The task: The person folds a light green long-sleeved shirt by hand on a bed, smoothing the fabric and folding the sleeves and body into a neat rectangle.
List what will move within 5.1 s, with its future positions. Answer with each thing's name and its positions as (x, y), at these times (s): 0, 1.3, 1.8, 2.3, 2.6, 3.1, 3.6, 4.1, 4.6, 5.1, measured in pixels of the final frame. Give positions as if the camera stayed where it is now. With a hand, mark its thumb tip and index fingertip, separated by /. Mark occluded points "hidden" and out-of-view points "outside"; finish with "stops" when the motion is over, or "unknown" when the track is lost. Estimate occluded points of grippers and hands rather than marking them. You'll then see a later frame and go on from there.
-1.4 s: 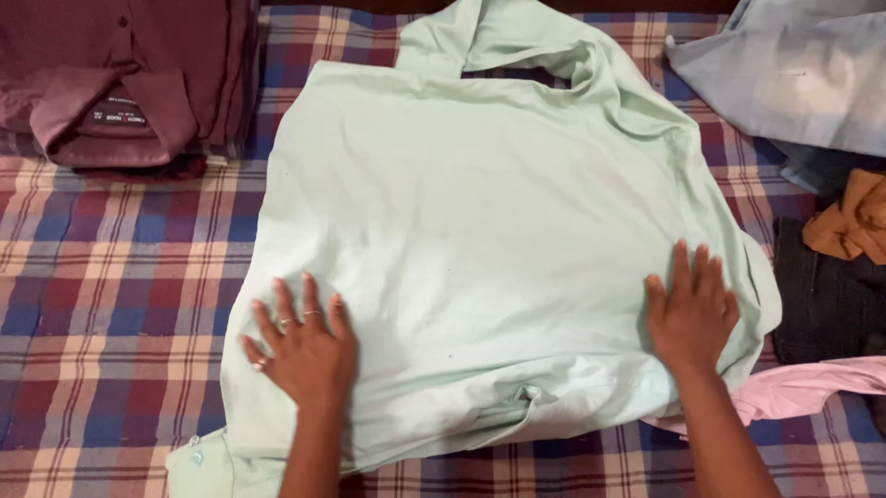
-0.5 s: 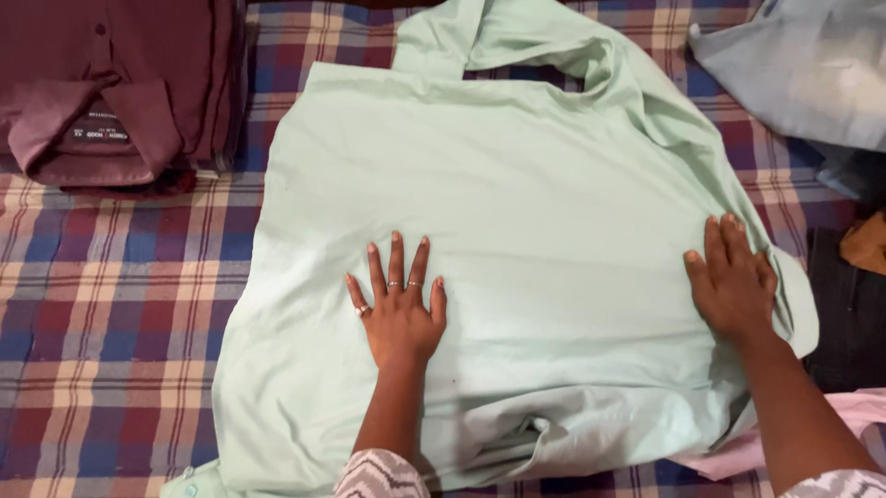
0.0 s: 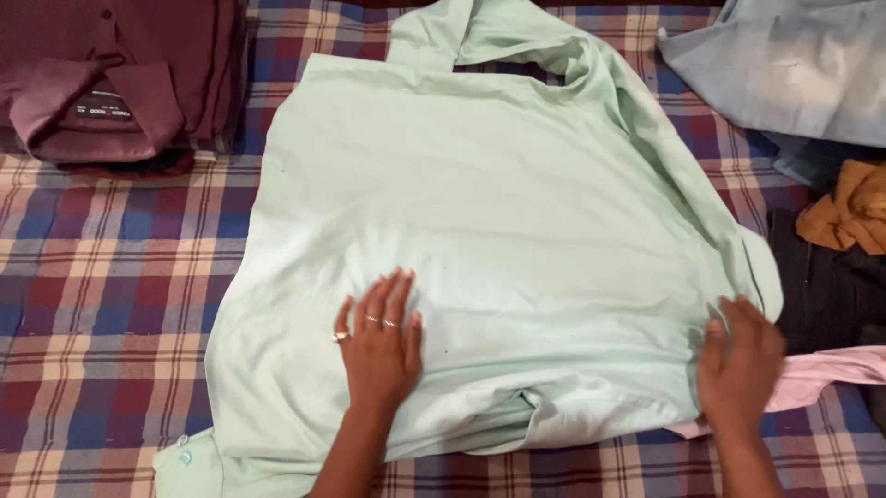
left hand: (414, 314)/(406, 272) (383, 311)/(356, 272) (322, 315)/(310, 277) (599, 342)/(592, 290) (375, 301)/(359, 259) (580, 347)/(575, 307) (289, 273)/(261, 238) (442, 332)/(440, 285) (375, 275)/(356, 233) (465, 288)/(460, 247)
right hand: (711, 323)/(723, 305) (685, 310)/(709, 274) (618, 293)/(639, 256) (599, 293)/(609, 251) (593, 294)/(598, 256) (587, 296)/(596, 256) (587, 296)/(595, 257) (590, 296)/(599, 256) (587, 296)/(596, 258) (588, 287)/(606, 253)

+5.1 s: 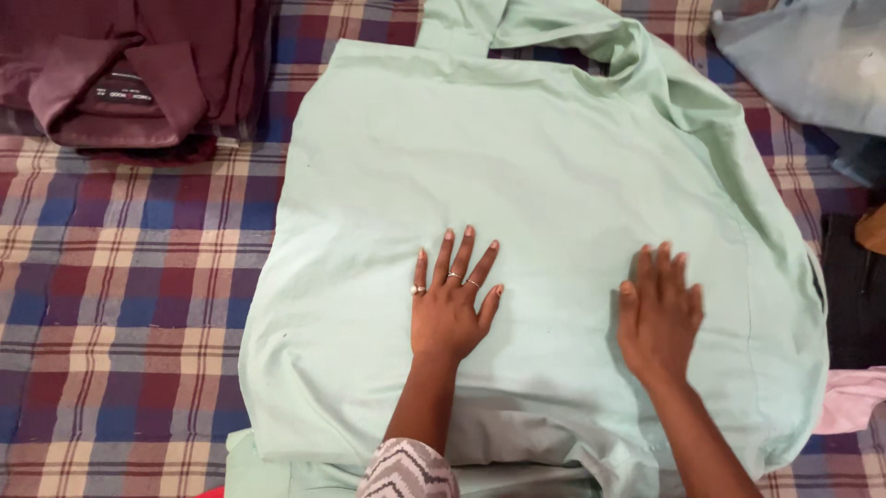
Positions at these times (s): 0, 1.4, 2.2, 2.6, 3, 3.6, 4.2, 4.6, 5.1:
light green long-sleeved shirt: (523, 263) (523, 263) (533, 258) (533, 260) (528, 264) (534, 264) (541, 259) (538, 267) (537, 266)
left hand: (499, 285)/(495, 242) (513, 345)/(522, 301) (437, 281)/(436, 238) (377, 276)/(373, 236) (494, 245)/(499, 209) (408, 238)/(397, 193) (313, 229)/(296, 189) (362, 325)/(362, 282) (357, 334)/(346, 281)
right hand: (628, 288)/(647, 253) (635, 289)/(655, 251) (496, 293)/(504, 248) (540, 264)/(548, 222) (555, 268)/(574, 226) (566, 265)/(581, 224) (571, 255)/(589, 214) (590, 321)/(608, 278) (717, 338)/(771, 312)

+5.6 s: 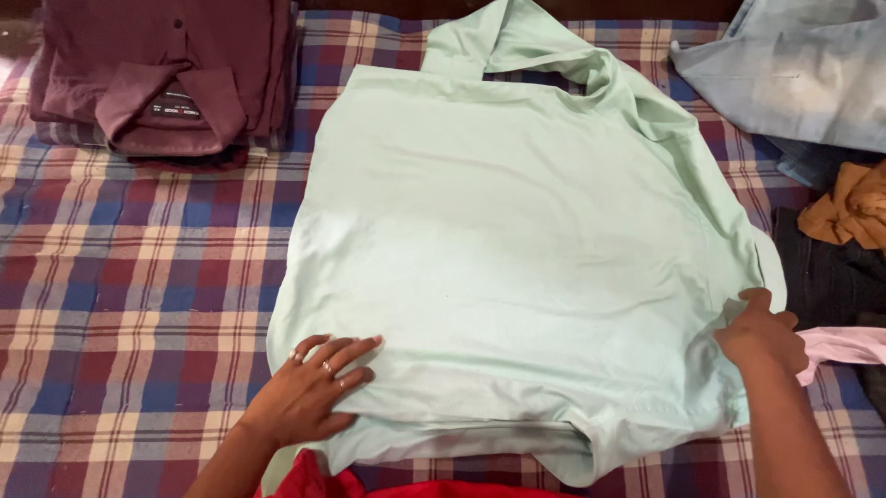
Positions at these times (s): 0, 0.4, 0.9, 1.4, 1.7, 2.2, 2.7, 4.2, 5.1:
light green long-sleeved shirt: (515, 256) (522, 217) (520, 204) (523, 211) (518, 210) (513, 198) (505, 189) (511, 190) (507, 201)
left hand: (348, 418)/(364, 378) (314, 280)/(318, 267) (317, 251)/(308, 243) (342, 270)/(328, 233) (325, 239)/(314, 234) (301, 208)/(290, 211) (335, 256)/(320, 235) (385, 244)/(368, 195) (454, 275)/(447, 233)
right hand: (717, 329)/(756, 292) (778, 271)/(784, 254) (676, 292)/(750, 302) (705, 305)/(770, 286) (613, 330)/(621, 297) (707, 288)/(707, 275) (651, 291)/(647, 264) (616, 219)/(627, 201) (697, 331)/(695, 277)

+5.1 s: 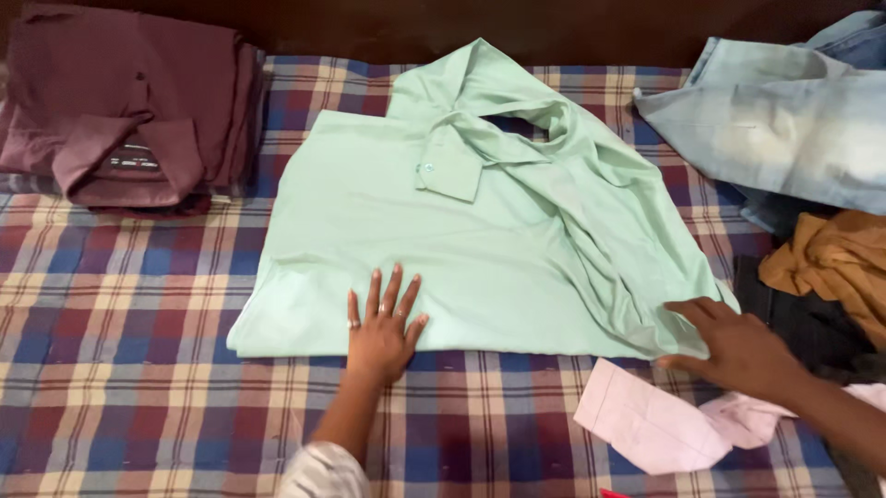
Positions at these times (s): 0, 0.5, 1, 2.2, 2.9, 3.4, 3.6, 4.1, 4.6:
light green long-sleeved shirt: (478, 238) (480, 235) (482, 237) (483, 244) (500, 241) stops
left hand: (427, 313)/(419, 272) (428, 313)/(423, 275) (429, 312)/(423, 274) (316, 293)/(281, 277) (293, 263)/(280, 267) (301, 299)/(268, 288) (381, 318)/(376, 289) (378, 328)/(377, 290) (465, 334)/(465, 296)
right hand: (670, 363)/(667, 307) (702, 293)/(703, 288) (661, 282)/(668, 271) (673, 296)/(693, 291) (660, 283)/(680, 280) (643, 288)/(675, 274) (546, 302)/(558, 261) (555, 294)/(570, 257) (511, 310)/(518, 271)

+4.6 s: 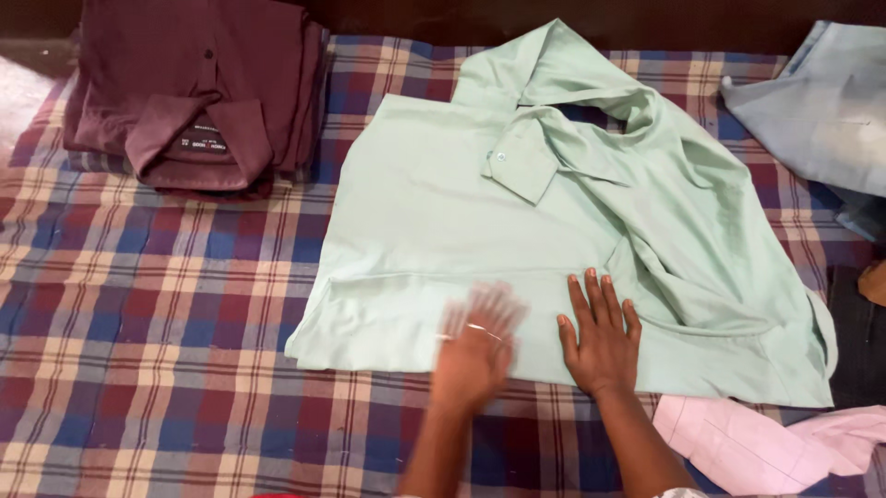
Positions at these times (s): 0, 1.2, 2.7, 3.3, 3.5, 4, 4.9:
light green long-sleeved shirt: (556, 249) (553, 253) (543, 259) (554, 256) (559, 258) (550, 259) (558, 268)
left hand: (515, 339)/(517, 299) (469, 368)/(500, 313) (421, 313)/(396, 296) (335, 286)/(323, 278) (341, 310)/(323, 298) (385, 303)/(373, 267) (560, 296)/(564, 239)
right hand: (562, 318)/(573, 277) (754, 403)/(738, 344) (737, 351)/(769, 342) (735, 344)/(768, 339) (729, 351)/(764, 342) (596, 339)/(609, 301) (603, 304)/(627, 250)

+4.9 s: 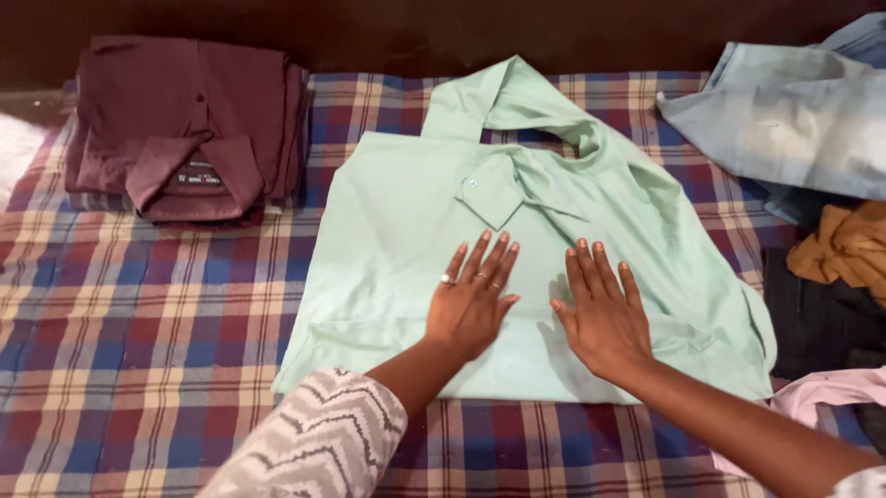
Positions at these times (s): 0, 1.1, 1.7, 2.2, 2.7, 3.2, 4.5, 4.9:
light green long-sleeved shirt: (515, 270) (504, 277) (519, 272) (528, 263) (508, 265) (517, 263) (504, 254) (506, 258)
left hand: (518, 296)/(517, 243) (478, 224)/(488, 210) (463, 154)/(457, 151) (395, 240)/(340, 206) (407, 284)/(422, 248) (399, 211)/(400, 190) (286, 358)/(321, 332) (299, 373)/(342, 337)
right hand: (559, 300)/(575, 250) (613, 327)/(621, 268) (636, 283)/(629, 270) (629, 287)/(620, 267) (612, 281)/(617, 274) (619, 293)/(628, 251) (689, 359)/(665, 336) (700, 371)/(678, 347)

